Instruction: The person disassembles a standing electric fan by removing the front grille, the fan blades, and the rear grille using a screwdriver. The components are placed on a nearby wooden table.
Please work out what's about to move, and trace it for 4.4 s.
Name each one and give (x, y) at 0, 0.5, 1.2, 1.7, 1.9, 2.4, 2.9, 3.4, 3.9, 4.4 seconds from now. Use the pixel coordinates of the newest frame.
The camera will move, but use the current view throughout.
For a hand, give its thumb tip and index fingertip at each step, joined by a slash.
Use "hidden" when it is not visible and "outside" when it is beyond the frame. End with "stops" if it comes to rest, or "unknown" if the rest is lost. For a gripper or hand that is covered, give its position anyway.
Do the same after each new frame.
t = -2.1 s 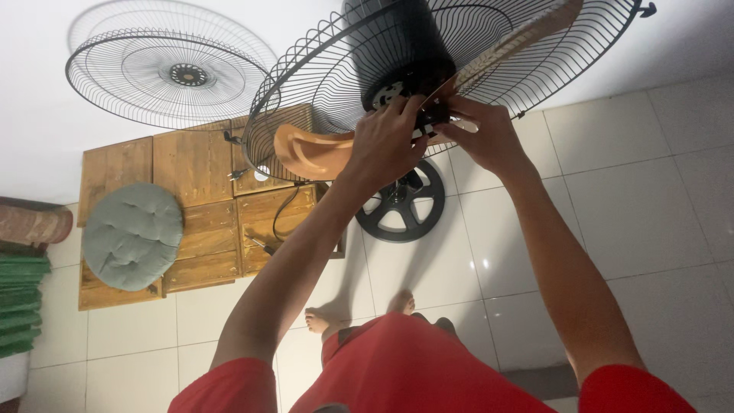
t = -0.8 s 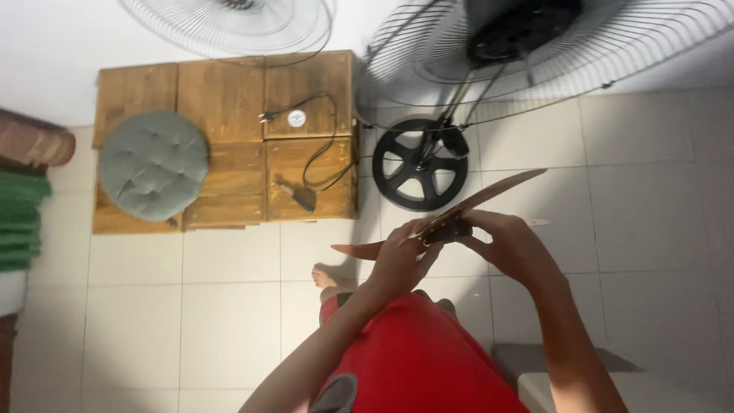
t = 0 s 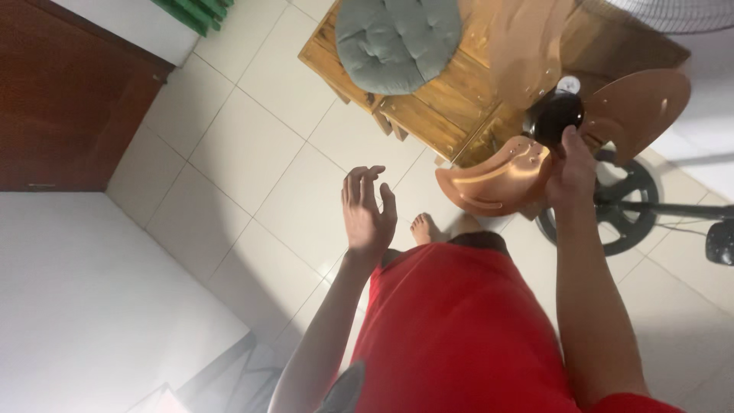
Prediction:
orange three-blade fan propeller: (554, 118) (482, 111) (482, 67) (482, 25) stops
left hand: (384, 187)/(382, 169) (363, 118)/(364, 105) (355, 90)/(356, 93) (369, 86)/(374, 88) (387, 77)/(394, 78) (408, 82)/(415, 84) (642, 199)/(645, 206) outside outside outside
right hand: (573, 127)/(562, 119) (487, 114)/(486, 116) (490, 60)/(497, 60) (495, 17)/(497, 12) (490, 23)/(497, 15) (483, 137)/(490, 130) (661, 286)/(663, 272) outside outside unknown

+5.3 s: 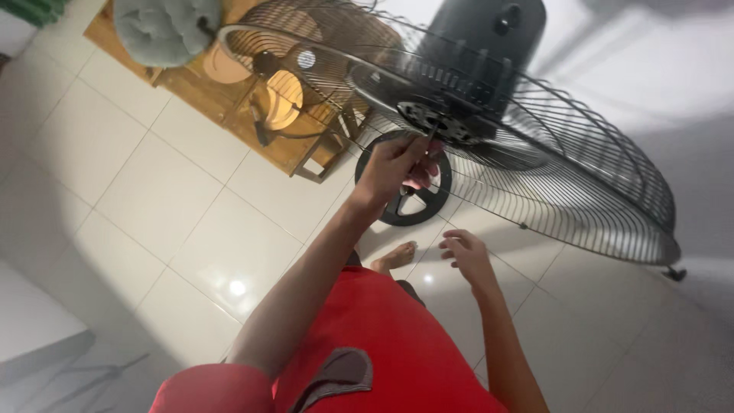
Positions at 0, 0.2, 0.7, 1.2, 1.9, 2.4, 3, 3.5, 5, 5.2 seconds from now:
black-handled screwdriver: (259, 128) (259, 128) (259, 128) (286, 113) (260, 133) (384, 229) (436, 255) (423, 261) (415, 271) (413, 270)
left hand: (422, 136)/(440, 149) (381, 142)/(404, 150) (260, 144)/(273, 146) (209, 166)/(222, 167) (228, 105)/(238, 111) (275, 123)/(280, 115) (303, 58)/(339, 59) (513, 111)/(580, 68) (518, 121)/(564, 90) (511, 117)/(561, 94)
right hand: (449, 240)/(444, 237) (405, 228)/(402, 226) (297, 152)/(300, 161) (288, 127)/(297, 126) (270, 146)/(272, 146) (373, 238)/(385, 225) (427, 252)/(454, 224) (412, 260)/(442, 234) (405, 262)/(438, 241) (404, 264)/(435, 247)

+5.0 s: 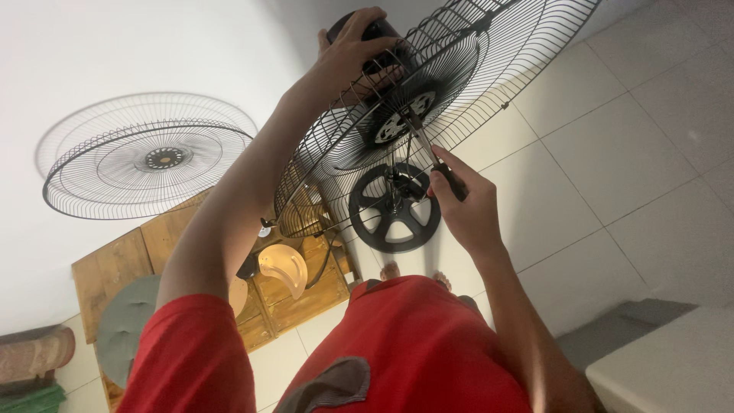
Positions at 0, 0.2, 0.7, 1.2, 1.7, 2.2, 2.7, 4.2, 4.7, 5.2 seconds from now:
black-handled screwdriver: (440, 166) (438, 166) (437, 168) (441, 161) (448, 159) (456, 173) (447, 140) (450, 148) (449, 170) (455, 181)
left hand: (396, 78)/(394, 47) (391, 81)/(396, 49) (400, 79)/(397, 50) (393, 84)/(405, 65) (408, 83)/(418, 57) (409, 82)/(417, 57) (416, 79)/(420, 53) (418, 86)/(419, 59) (425, 85)/(429, 59) (424, 87)/(426, 60)
right hand: (433, 175)/(432, 147) (433, 176)/(435, 150) (438, 175)/(434, 155) (432, 165)/(424, 176) (453, 154)/(427, 145) (451, 165)/(442, 143) (452, 167)/(454, 144) (450, 172)/(445, 156) (443, 157)/(421, 157) (455, 171)/(432, 165)

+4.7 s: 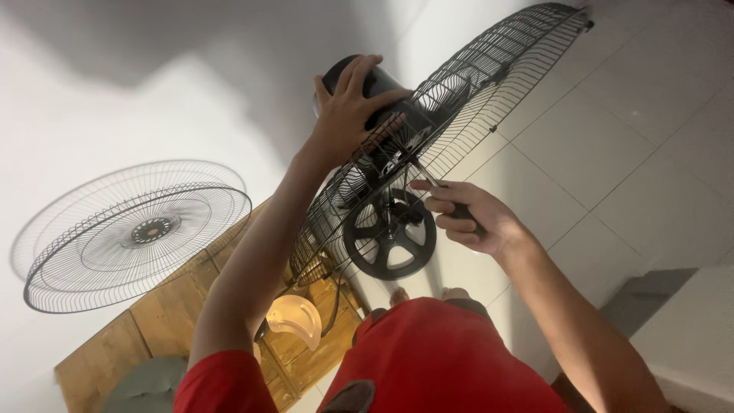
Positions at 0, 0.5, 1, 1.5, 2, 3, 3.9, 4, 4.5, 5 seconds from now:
black-handled screwdriver: (445, 197) (454, 207) (453, 203) (451, 189) (460, 191) (462, 195) (471, 186) (465, 188) (466, 180) (467, 166)
left hand: (404, 124)/(402, 100) (403, 125)/(399, 101) (405, 125)/(399, 101) (401, 124)/(398, 101) (404, 128)/(400, 98) (390, 119)/(386, 101) (388, 126)/(386, 100) (385, 129)/(383, 101) (335, 133)/(359, 123) (383, 118)/(391, 88)
right hand: (437, 187)/(415, 190) (451, 198)/(428, 195) (449, 196)/(427, 195) (452, 195)/(441, 188) (465, 180)/(427, 182) (458, 198)/(435, 187) (475, 173)/(440, 180) (471, 178)/(438, 182) (469, 167)/(446, 174) (462, 157)/(447, 164)

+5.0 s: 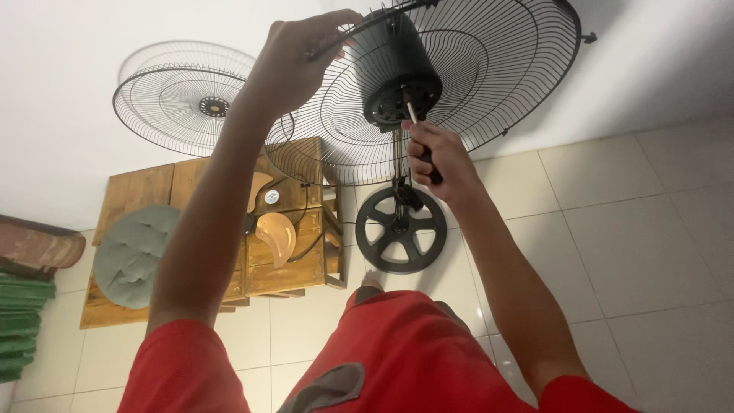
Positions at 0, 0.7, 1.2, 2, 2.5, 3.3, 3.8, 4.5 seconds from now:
black-handled screwdriver: (420, 138) (423, 147) (434, 148) (438, 150) (432, 158) (435, 164) (439, 169) (435, 162)
left hand: (341, 43)/(358, 17) (353, 46)/(366, 22) (354, 45)/(367, 19) (355, 52)/(367, 25) (359, 54)/(371, 29) (352, 52)/(330, 15) (439, 181)/(439, 180) (436, 178)/(443, 190)
right hand: (418, 126)/(405, 127) (412, 143)/(405, 129) (421, 139)/(414, 123) (427, 141)/(420, 130) (428, 138)/(416, 131) (424, 139)/(418, 127) (431, 136)/(424, 130) (445, 185)/(430, 198)

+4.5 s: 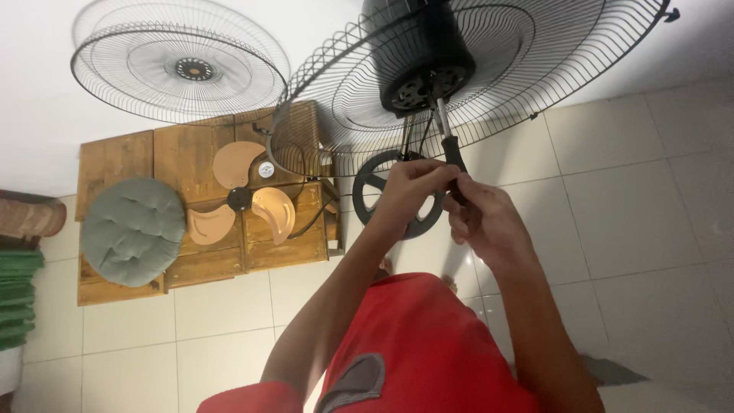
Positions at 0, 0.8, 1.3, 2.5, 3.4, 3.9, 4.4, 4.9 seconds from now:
black-handled screwdriver: (451, 148) (435, 166) (440, 169) (434, 163) (435, 175) (442, 181) (442, 187) (447, 179)
left hand: (454, 169)/(457, 178) (443, 157)/(455, 181) (443, 168)/(458, 176) (424, 155)/(447, 161) (423, 161)/(447, 168) (437, 167)/(459, 172) stops
right hand: (465, 176)/(447, 192) (431, 198)/(433, 192) (431, 198)/(440, 190) (435, 186)/(429, 200) (457, 191)/(426, 186) (432, 203)/(434, 194) (440, 212)/(437, 216) (451, 206)/(445, 199)

